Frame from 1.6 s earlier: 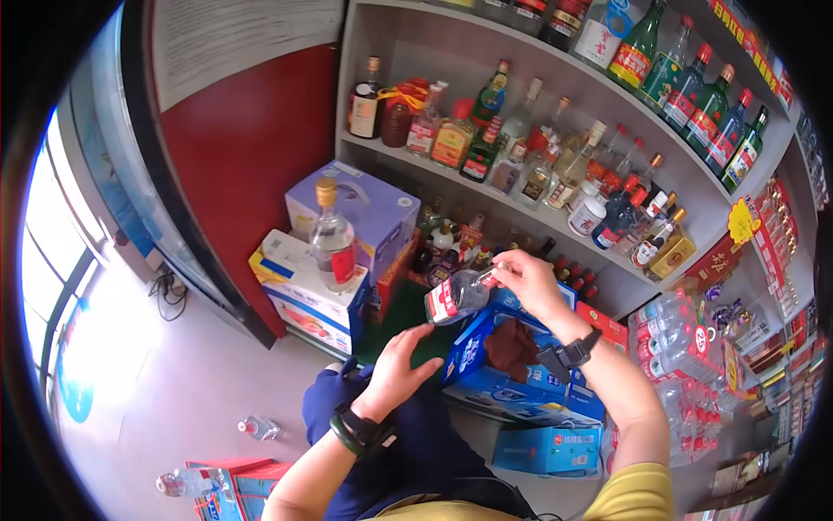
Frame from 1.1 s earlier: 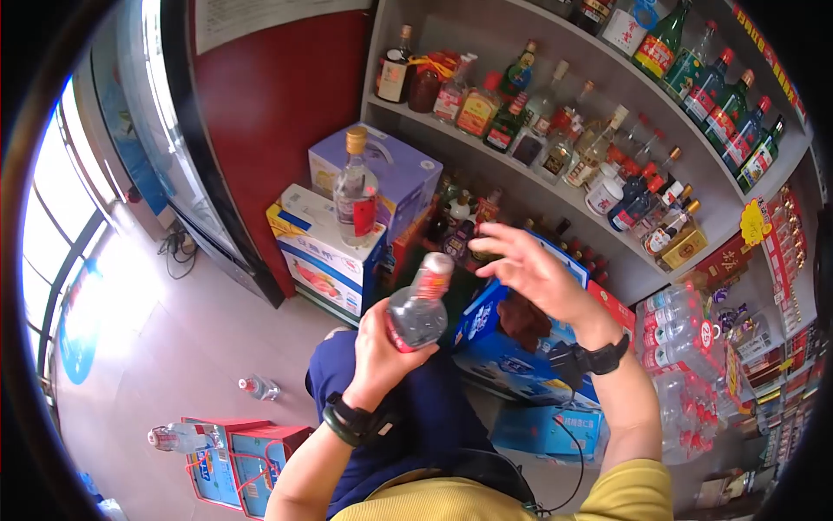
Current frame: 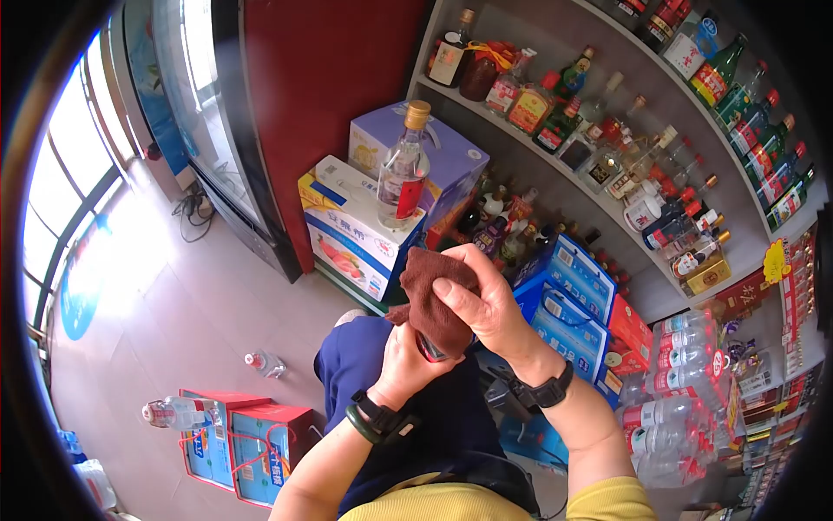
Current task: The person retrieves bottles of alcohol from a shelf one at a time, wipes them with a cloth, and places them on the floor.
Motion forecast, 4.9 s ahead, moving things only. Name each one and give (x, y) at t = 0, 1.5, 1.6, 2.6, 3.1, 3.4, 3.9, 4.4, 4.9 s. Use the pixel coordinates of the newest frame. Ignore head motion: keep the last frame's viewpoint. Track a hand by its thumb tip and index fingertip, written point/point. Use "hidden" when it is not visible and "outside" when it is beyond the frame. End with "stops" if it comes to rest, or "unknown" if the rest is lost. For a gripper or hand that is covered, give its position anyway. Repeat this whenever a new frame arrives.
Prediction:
small clear liquor bottle with red label: (435, 336) (431, 295) (429, 291) (426, 302) (435, 289) (433, 305) (454, 339) (424, 355) (434, 369)
brown cloth: (435, 294) (423, 308) (421, 303) (446, 323) (421, 319) (471, 305) (489, 324) (460, 357) (423, 332)
left hand: (462, 359)/(427, 308) (445, 330)/(426, 306) (443, 326)/(428, 305) (450, 330)/(409, 298) (444, 335)/(420, 303) (454, 341)/(415, 293) (450, 382)/(438, 300) (453, 368)/(400, 328) (446, 386)/(422, 338)
right hand: (438, 284)/(434, 267) (386, 347)/(373, 320) (387, 344)/(374, 317) (440, 333)/(448, 301) (412, 356)/(399, 335) (471, 298)/(463, 280) (487, 324)/(481, 301) (456, 374)/(465, 332) (434, 346)/(404, 326)

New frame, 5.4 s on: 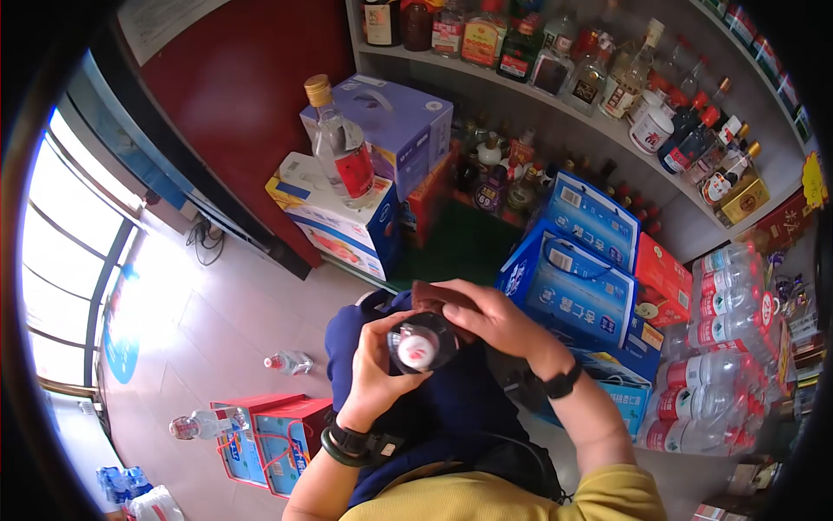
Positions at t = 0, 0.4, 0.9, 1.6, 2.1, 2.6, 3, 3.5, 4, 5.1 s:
small clear liquor bottle with red label: (422, 344) (404, 329) (400, 332) (390, 330) (390, 327) (386, 324) (376, 335) (424, 317) (390, 341) (385, 358)
brown cloth: (442, 302) (429, 309) (465, 285) (460, 291) (389, 300) (413, 305) (389, 300) (462, 325) (404, 300) (402, 323)
left hand: (429, 375)/(401, 319) (424, 365)/(397, 311) (408, 366)/(377, 310) (408, 361)/(375, 311) (412, 357)/(374, 305) (404, 357)/(365, 307) (413, 360)/(376, 311) (418, 355)/(387, 304) (427, 371)/(375, 308) (422, 378)/(370, 320)
right hand: (441, 315)/(419, 291) (435, 316)/(419, 281) (499, 262)/(468, 240) (461, 267)/(462, 269) (399, 323)/(390, 292) (430, 317)/(420, 288) (405, 336)/(393, 287) (468, 320)/(451, 294) (423, 320)/(412, 283) (422, 355)/(406, 314)

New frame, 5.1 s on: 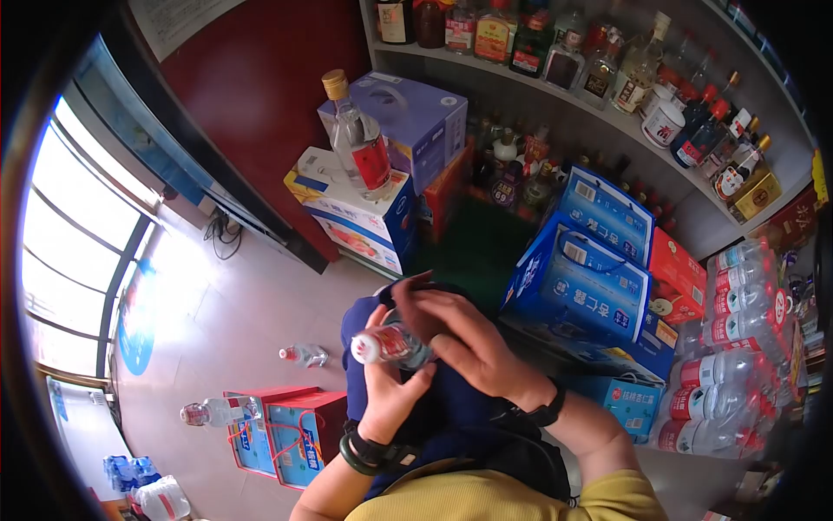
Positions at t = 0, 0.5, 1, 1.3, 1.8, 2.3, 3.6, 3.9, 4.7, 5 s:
small clear liquor bottle with red label: (398, 344) (418, 336) (429, 332) (416, 349) (403, 351) (408, 345) (377, 320) (364, 323) (362, 342) (326, 316)
brown cloth: (415, 306) (447, 303) (464, 312) (416, 309) (421, 312) (439, 312) (455, 301) (454, 284) (513, 326) (646, 259)
left hand: (434, 365)/(385, 307) (438, 367)/(414, 300) (436, 360)/(396, 304) (461, 374)/(396, 305) (446, 369)/(393, 306) (436, 382)/(376, 298) (373, 338)/(332, 301) (359, 357)/(301, 303) (408, 375)/(320, 302) (344, 335)/(294, 299)
right hand: (434, 339)/(419, 298) (463, 319)/(447, 291) (475, 324)/(465, 293) (440, 329)/(423, 300) (436, 355)/(424, 314) (450, 323)/(438, 300) (456, 333)/(455, 289) (474, 278)/(441, 253) (559, 305)/(522, 296) (662, 266)/(653, 241)

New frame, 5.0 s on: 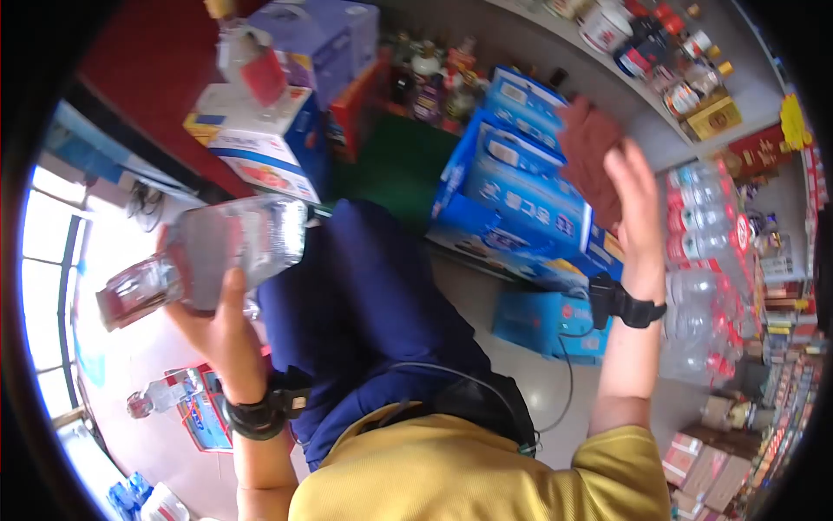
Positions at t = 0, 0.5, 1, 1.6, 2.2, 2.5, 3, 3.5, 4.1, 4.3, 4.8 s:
small clear liquor bottle with red label: (221, 254) (258, 217) (227, 240) (244, 283) (232, 285) stops
brown cloth: (590, 159) (553, 182) stops
left hand: (227, 267)/(175, 237) (239, 237)/(171, 219) (214, 255)/(170, 262) (226, 315)/(205, 311) (206, 301)/(188, 289) (203, 249)/(182, 224) (383, 65)/(384, 44) (354, 42)/(356, 24) (370, 61)/(375, 45) (367, 67)/(375, 57) (358, 68)/(367, 56)
right hand: (612, 156)/(598, 130) (160, 308)/(127, 210) (158, 273)/(157, 250) (218, 286)/(214, 276) (202, 285)/(208, 280) (193, 204)/(191, 196) (425, 16)/(411, 21) (382, 19)/(379, 21) (371, 10)/(371, 11) (357, 3)/(358, 3) (334, 4)/(338, 2)

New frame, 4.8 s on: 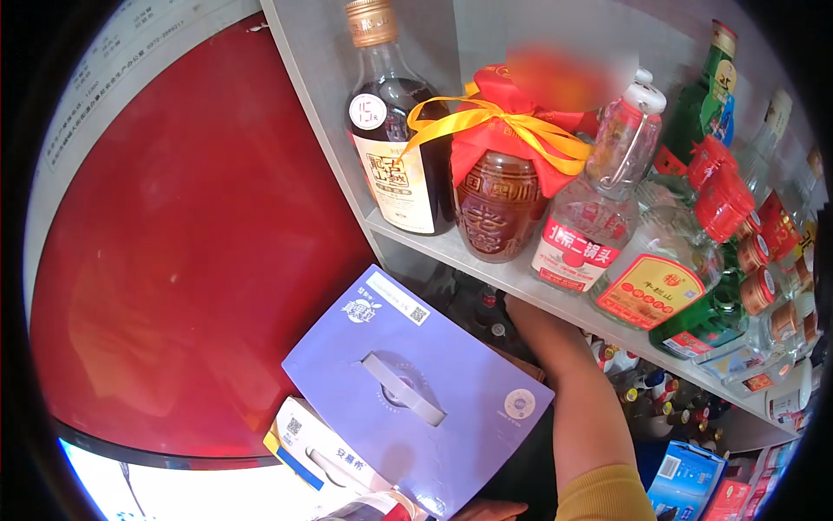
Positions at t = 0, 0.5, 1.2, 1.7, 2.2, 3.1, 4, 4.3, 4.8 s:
small clear liquor bottle with red label: hidden hidden hidden (570, 378) outside outside outside outside outside
left hand: (507, 519)/(522, 506) outside/(518, 514) outside outside outside outside outside outside outside
right hand: (462, 239)/(467, 231) (451, 252)/(458, 241) (490, 284)/(492, 260) (606, 392)/(598, 371) outside outside outside unknown

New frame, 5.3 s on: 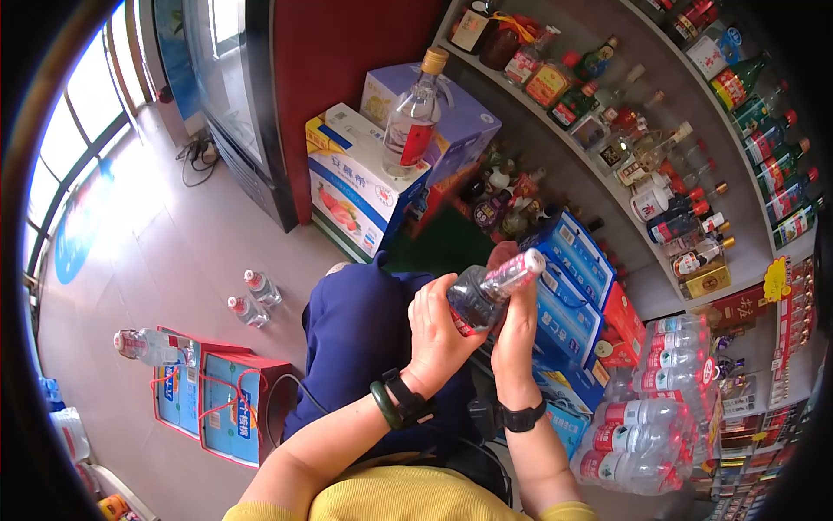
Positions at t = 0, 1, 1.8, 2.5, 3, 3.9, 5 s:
brown cloth: (505, 260) (508, 314) (498, 316) (484, 312) (491, 309) (504, 313) (508, 316)
small clear liquor bottle with red label: (484, 294) (472, 270) (467, 272) (481, 284) (466, 277) (460, 269) (481, 290)
left hand: (484, 319)/(452, 275) (475, 304)/(441, 263) (473, 306)/(436, 262) (474, 311)/(448, 270) (467, 311)/(433, 265) (464, 299)/(429, 257) (471, 335)/(464, 253)
right hand: (518, 279)/(505, 258) (509, 314)/(519, 294) (498, 315)/(505, 293) (484, 317)/(489, 286) (489, 317)/(496, 284) (504, 305)/(510, 277) (523, 274)/(501, 247)

